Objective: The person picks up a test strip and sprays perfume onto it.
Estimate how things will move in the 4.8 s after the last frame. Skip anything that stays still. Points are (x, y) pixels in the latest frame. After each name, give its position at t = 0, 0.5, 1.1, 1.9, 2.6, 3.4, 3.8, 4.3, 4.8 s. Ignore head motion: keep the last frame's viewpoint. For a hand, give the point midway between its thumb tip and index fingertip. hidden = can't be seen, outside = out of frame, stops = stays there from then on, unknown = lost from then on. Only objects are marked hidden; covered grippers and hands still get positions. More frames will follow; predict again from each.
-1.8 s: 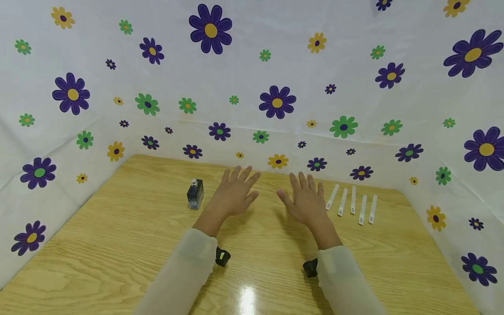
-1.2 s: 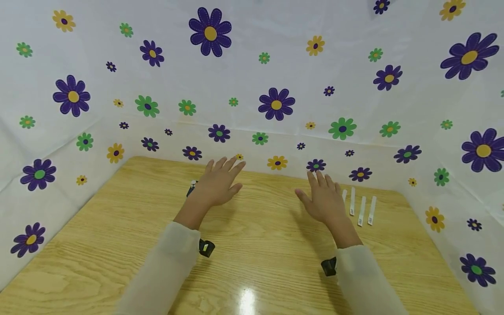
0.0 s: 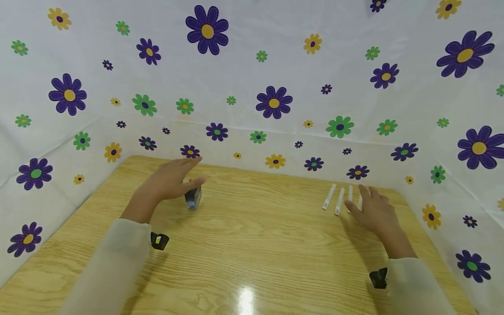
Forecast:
dark glass perfume bottle: (193, 196) (193, 196) (193, 196) (193, 196) (198, 192) (198, 192) (200, 176) (209, 170) (220, 173)
white paper test strip: (370, 207) (370, 207) (370, 207) (366, 205) (367, 204) (370, 200) (366, 191) (339, 182) (304, 175)
left hand: (206, 169) (202, 178) (201, 185) (203, 187) (204, 189) (203, 190) (206, 173) (215, 166) (227, 166)
right hand: (351, 192) (368, 203) (369, 212) (371, 215) (369, 217) (370, 213) (366, 206) (340, 197) (310, 190)

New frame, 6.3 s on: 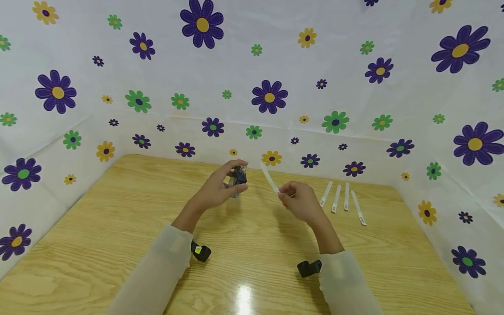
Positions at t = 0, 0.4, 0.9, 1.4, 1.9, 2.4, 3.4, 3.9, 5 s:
white paper test strip: (269, 178) (265, 178) (261, 180) (259, 182) (260, 182) (260, 181) (260, 182) (261, 182) (283, 181)
right hand: (279, 193) (276, 192) (274, 194) (274, 196) (274, 196) (274, 195) (274, 196) (275, 195) (293, 193)

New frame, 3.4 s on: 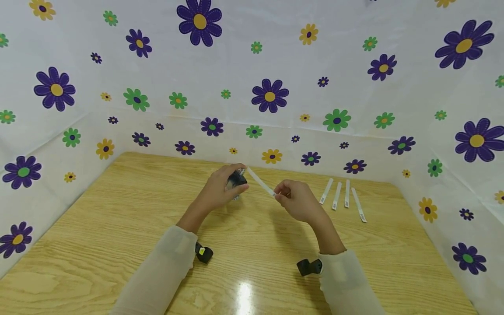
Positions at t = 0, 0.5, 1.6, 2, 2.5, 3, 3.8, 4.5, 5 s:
white paper test strip: (261, 182) (263, 182) (284, 181) (293, 182) (297, 183) (296, 185) stops
right hand: (276, 195) (276, 195) (294, 192) (299, 188) (299, 189) (298, 192) (302, 191) (326, 189) (347, 196)

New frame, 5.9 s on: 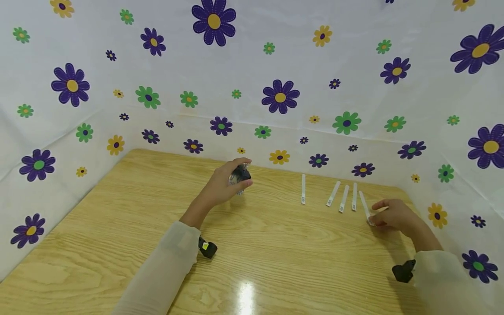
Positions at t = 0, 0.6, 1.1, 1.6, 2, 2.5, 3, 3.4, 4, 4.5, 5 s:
white paper test strip: (366, 207) (366, 205) (368, 207) (366, 200) (348, 194) (317, 192) (291, 189) (278, 187) (268, 185) stops
right hand: (369, 212) (367, 216) (368, 216) (366, 208) (347, 203) (319, 198) (295, 198) (282, 196) (273, 196) stops

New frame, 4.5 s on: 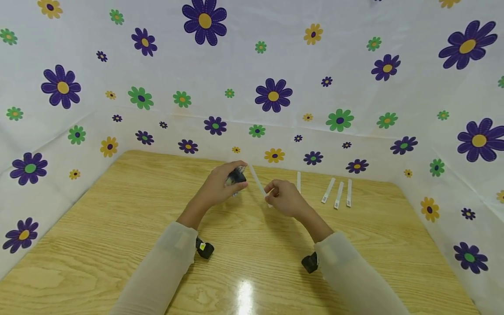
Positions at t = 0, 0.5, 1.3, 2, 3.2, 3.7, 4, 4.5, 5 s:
white paper test strip: (259, 184) (258, 184) (257, 185) (257, 185) (257, 187) (264, 184) (272, 185) (282, 184) (286, 184)
right hand: (266, 194) (265, 194) (264, 197) (264, 197) (264, 198) (270, 195) (276, 190) (284, 187) (287, 185)

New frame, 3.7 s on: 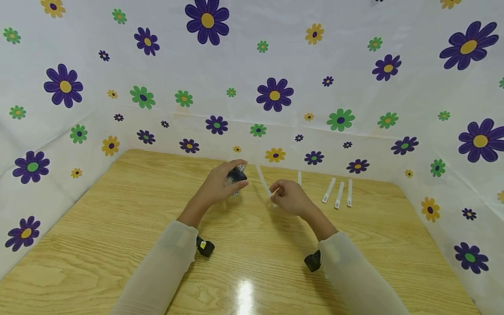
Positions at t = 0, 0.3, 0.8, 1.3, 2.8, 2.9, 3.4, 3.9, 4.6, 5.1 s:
white paper test strip: (265, 184) (274, 184) (283, 184) (287, 183) stops
right hand: (271, 194) (277, 190) (285, 187) (288, 185) (317, 189) (323, 190) (344, 198) (349, 200) (350, 200) (345, 195)

